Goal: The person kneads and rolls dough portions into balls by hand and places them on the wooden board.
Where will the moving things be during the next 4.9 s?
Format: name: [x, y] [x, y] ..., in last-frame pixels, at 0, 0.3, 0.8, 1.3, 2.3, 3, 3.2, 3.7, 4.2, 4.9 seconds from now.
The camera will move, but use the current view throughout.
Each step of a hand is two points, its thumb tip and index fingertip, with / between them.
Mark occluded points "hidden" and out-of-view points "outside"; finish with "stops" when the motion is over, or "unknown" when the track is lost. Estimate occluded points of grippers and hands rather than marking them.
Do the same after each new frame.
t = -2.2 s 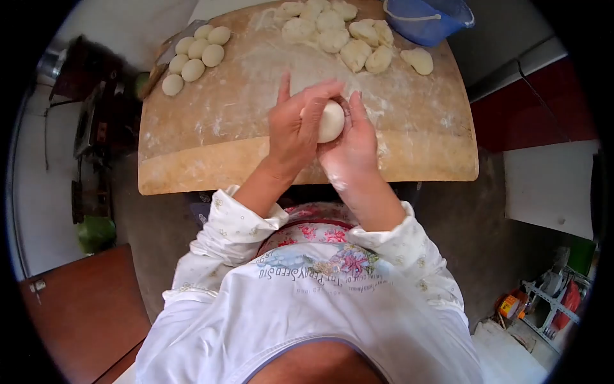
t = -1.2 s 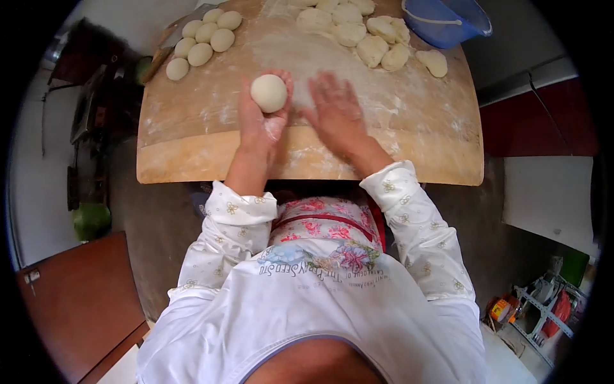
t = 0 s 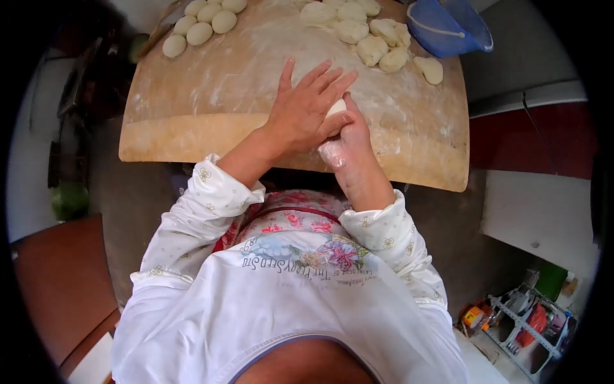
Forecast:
smooth round dough ball: [334, 112] [330, 113] [325, 115] [320, 117] [316, 116] [303, 97] [205, 56] [213, 36] stops
soft dough portion: [318, 13] [318, 13] [318, 13] [318, 13] [318, 13] [318, 13] [318, 13] [318, 13] [316, 14] [316, 94]
left hand: [344, 110]/[347, 75] [237, 69]/[246, 53] [255, 87]/[265, 74] [314, 69]/[305, 50] [280, 85]/[285, 69] [317, 110]/[306, 72] [223, 60]/[206, 49] [227, 40]/[214, 22] [246, 115]/[233, 90] [248, 105]/[241, 87]
right hand: [344, 89]/[322, 82] [307, 106]/[312, 87] [297, 131]/[297, 103] [356, 111]/[344, 92] [370, 95]/[352, 71] [386, 113]/[383, 98] [377, 110]/[376, 100] [373, 111]/[371, 104] [325, 21]/[323, 7] [325, 124]/[313, 104]

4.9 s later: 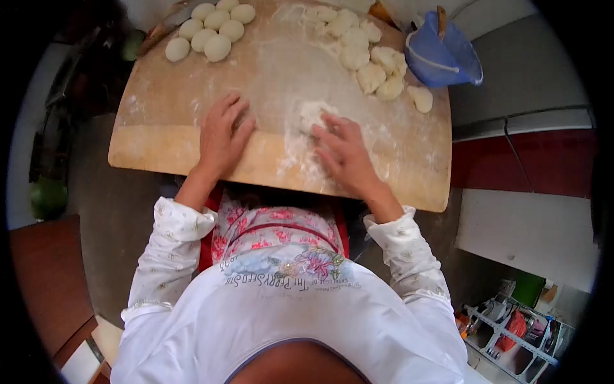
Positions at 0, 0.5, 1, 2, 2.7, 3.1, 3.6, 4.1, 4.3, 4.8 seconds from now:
soft dough portion: [316, 117] [325, 132] [317, 127] [314, 129] [315, 119] [308, 137] [306, 136] [304, 134] [303, 133] hidden
left hand: [251, 122]/[245, 102] [339, 106]/[336, 112] [350, 94]/[342, 99] [347, 90]/[343, 91] [326, 76]/[326, 79] [343, 98]/[335, 97] [344, 98]/[338, 92] [331, 97]/[327, 98] [327, 89]/[323, 89] [326, 98]/[319, 100]
right hand: [325, 148]/[317, 129] [325, 130]/[331, 125] [334, 137]/[339, 133] [327, 128]/[331, 124] [330, 128]/[336, 119] [325, 134]/[328, 132] [322, 130]/[328, 127] [317, 137]/[316, 127] [318, 124]/[318, 116] [314, 131]/[310, 121]

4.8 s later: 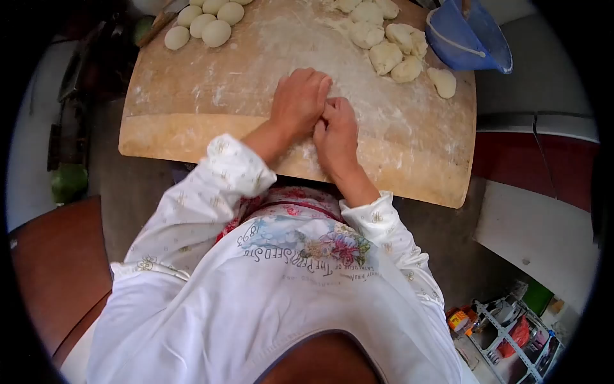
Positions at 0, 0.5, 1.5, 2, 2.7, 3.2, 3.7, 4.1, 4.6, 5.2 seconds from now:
soft dough portion: hidden hidden [311, 102] [302, 97] [306, 100] [304, 94] [300, 99] [297, 104] [292, 110] [282, 100]
left hand: [330, 81]/[325, 82] [329, 85]/[323, 83] [305, 64]/[314, 66] [307, 56]/[312, 60] [295, 58]/[303, 65] [304, 57]/[308, 59] [307, 68]/[312, 63] [297, 79]/[296, 75] [288, 75]/[292, 77] [286, 76]/[285, 81]
right hand: [319, 116]/[315, 105] [312, 125]/[311, 114] [307, 118]/[310, 102] [303, 106]/[306, 96] [298, 116]/[302, 105] [301, 100]/[307, 88] [303, 100]/[305, 87] [291, 120]/[291, 102] [291, 117]/[289, 101] [279, 112]/[278, 100]

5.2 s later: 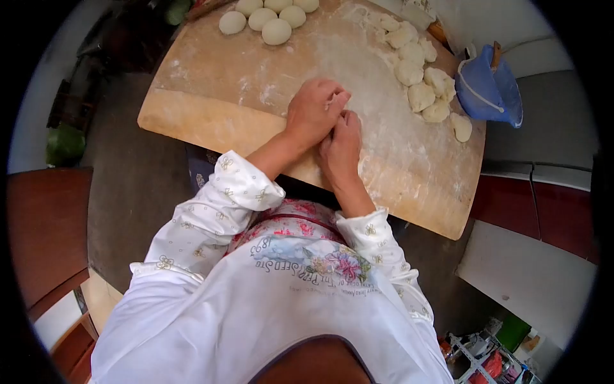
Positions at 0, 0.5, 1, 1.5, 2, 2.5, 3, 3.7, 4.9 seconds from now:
soft dough portion: [333, 115] [326, 105] [332, 100] [383, 146] [372, 150] [363, 154] [359, 160] [349, 155] [347, 155]
left hand: [345, 94]/[340, 98] [332, 77]/[334, 85] [320, 68]/[340, 76] [331, 98]/[347, 95] [380, 152]/[371, 154] [396, 124]/[387, 123] [394, 131]/[378, 132] [384, 121]/[376, 120] [375, 118]/[373, 116]
right hand: [327, 125]/[327, 114] [323, 121]/[326, 116] [337, 106]/[343, 94] [387, 148]/[379, 128] [364, 170]/[368, 156] [365, 163]/[375, 156] [366, 156]/[372, 149] [366, 158]/[366, 153] [354, 159]/[358, 151]

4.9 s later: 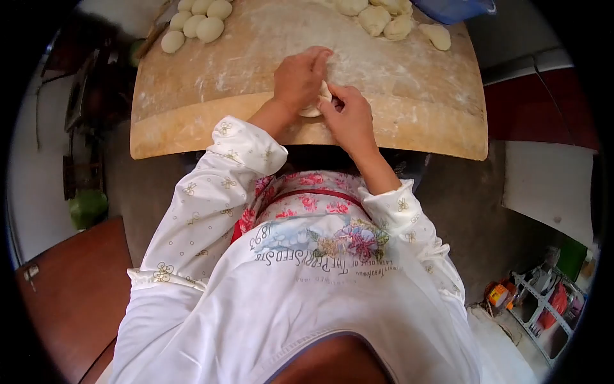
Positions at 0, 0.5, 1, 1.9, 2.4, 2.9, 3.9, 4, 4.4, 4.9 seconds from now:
soft dough portion: [316, 103] hidden hidden [298, 78] [285, 79] [316, 108] [281, 151] stops
left hand: [326, 55]/[327, 56] [333, 79]/[328, 75] [320, 79]/[319, 79] [293, 53]/[304, 56] [276, 44]/[296, 53] [349, 143]/[318, 53] [320, 199]/[269, 77] [320, 195]/[271, 82] [296, 159]/[301, 130] [308, 183]/[282, 104]
right hand: [323, 103]/[325, 94] [323, 106]/[323, 100] [312, 109]/[314, 104] [300, 96]/[302, 85] [298, 76]/[299, 63] [346, 112]/[342, 57] [295, 140]/[312, 84] [289, 146]/[304, 84] [310, 130]/[294, 89] [313, 122]/[277, 107]

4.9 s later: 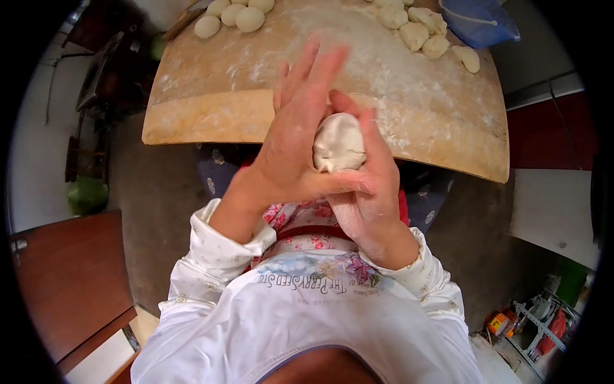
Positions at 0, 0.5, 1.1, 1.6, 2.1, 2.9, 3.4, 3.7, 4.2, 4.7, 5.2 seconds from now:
soft dough portion: [339, 144] [358, 151] [359, 185] [365, 164] [374, 178] [349, 157] [352, 159] [363, 193] [359, 198] [367, 179] [377, 175]
left hand: [377, 178]/[358, 84] [379, 162]/[377, 92] [378, 171]/[391, 137] [391, 184]/[389, 100] [408, 200]/[414, 134] [353, 155]/[377, 125] [369, 185]/[379, 110] [381, 232]/[406, 148] [385, 247]/[418, 153] [398, 227]/[403, 103] [400, 185]/[401, 129]
right hand: [378, 115]/[335, 95] [402, 117]/[345, 91] [423, 146]/[372, 96] [411, 137]/[354, 110] [423, 145]/[365, 106] [398, 121]/[344, 97] [390, 120]/[342, 100] [383, 167]/[342, 147] [379, 138]/[338, 126] [393, 127]/[341, 120] [399, 139]/[365, 118]

